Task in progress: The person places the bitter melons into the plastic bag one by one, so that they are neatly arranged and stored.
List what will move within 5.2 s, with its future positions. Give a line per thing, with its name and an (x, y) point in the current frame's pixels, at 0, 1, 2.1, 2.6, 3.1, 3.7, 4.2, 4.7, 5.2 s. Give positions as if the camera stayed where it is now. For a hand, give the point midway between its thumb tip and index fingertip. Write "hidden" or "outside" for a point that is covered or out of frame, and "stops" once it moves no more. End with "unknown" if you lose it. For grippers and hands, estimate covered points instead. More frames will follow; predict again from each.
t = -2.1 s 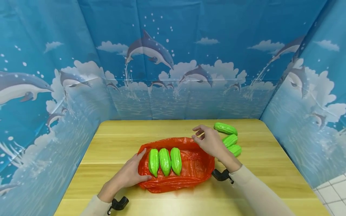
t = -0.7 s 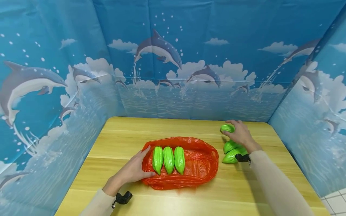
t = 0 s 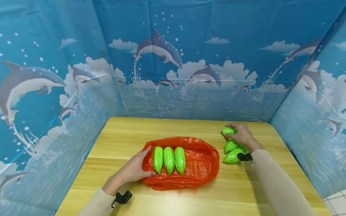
green bitter melon: (231, 131) (231, 131) (230, 130) (228, 130) (226, 132) (223, 132) (220, 134) (217, 136) (212, 144)
right hand: (231, 130) (231, 130) (229, 129) (227, 129) (225, 130) (222, 131) (218, 132) (216, 133) (209, 133)

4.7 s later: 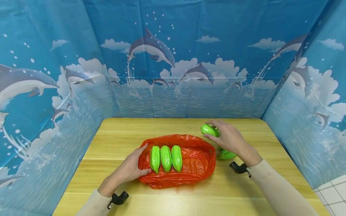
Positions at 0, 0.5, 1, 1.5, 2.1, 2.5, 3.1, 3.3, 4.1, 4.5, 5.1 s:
green bitter melon: (211, 132) (206, 140) (198, 147) (193, 152) (190, 155) (188, 156) (187, 159) stops
right hand: (210, 129) (203, 130) (197, 136) (194, 140) (191, 143) (191, 144) (192, 145) (193, 144) (223, 130) (235, 133) (235, 135)

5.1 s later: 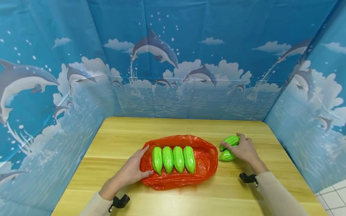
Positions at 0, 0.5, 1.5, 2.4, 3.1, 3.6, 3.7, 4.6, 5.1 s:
green bitter melon: (230, 142) (230, 142) (230, 139) (228, 136) (228, 135) (229, 134) (230, 134) (225, 133) (219, 136)
right hand: (237, 138) (235, 138) (236, 135) (235, 132) (233, 129) (234, 129) (234, 129) (231, 126) (224, 129)

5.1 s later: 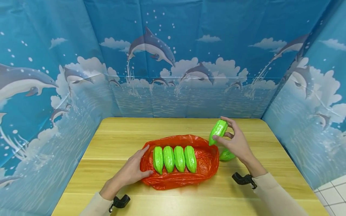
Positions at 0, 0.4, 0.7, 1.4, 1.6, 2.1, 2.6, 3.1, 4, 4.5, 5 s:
green bitter melon: (218, 132) (213, 136) (210, 137) (202, 141) (199, 143) (193, 145) (189, 146) (186, 148) (180, 150) (177, 153) (176, 156)
right hand: (223, 127) (217, 130) (214, 131) (205, 134) (202, 135) (195, 137) (191, 138) (187, 139) (181, 140) (177, 145) (178, 147)

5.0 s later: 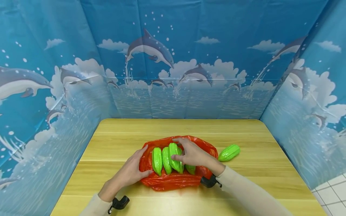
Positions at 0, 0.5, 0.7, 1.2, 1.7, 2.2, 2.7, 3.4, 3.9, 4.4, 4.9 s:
right hand: (177, 148) (184, 146) (188, 144) (207, 138) (224, 138) (235, 144) (238, 145) (237, 147) (236, 148) (235, 146) (234, 145)

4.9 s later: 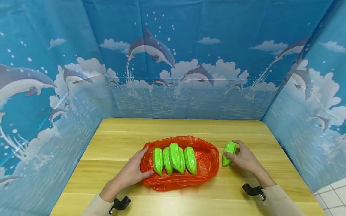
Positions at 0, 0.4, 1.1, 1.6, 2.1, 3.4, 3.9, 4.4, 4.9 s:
green bitter melon: (229, 154) (228, 151) (227, 148) (225, 146) (223, 146) (216, 148) (211, 149) (208, 149) (205, 150)
right hand: (234, 146) (234, 144) (234, 140) (232, 138) (230, 138) (221, 140) (217, 141) (213, 141) (209, 143)

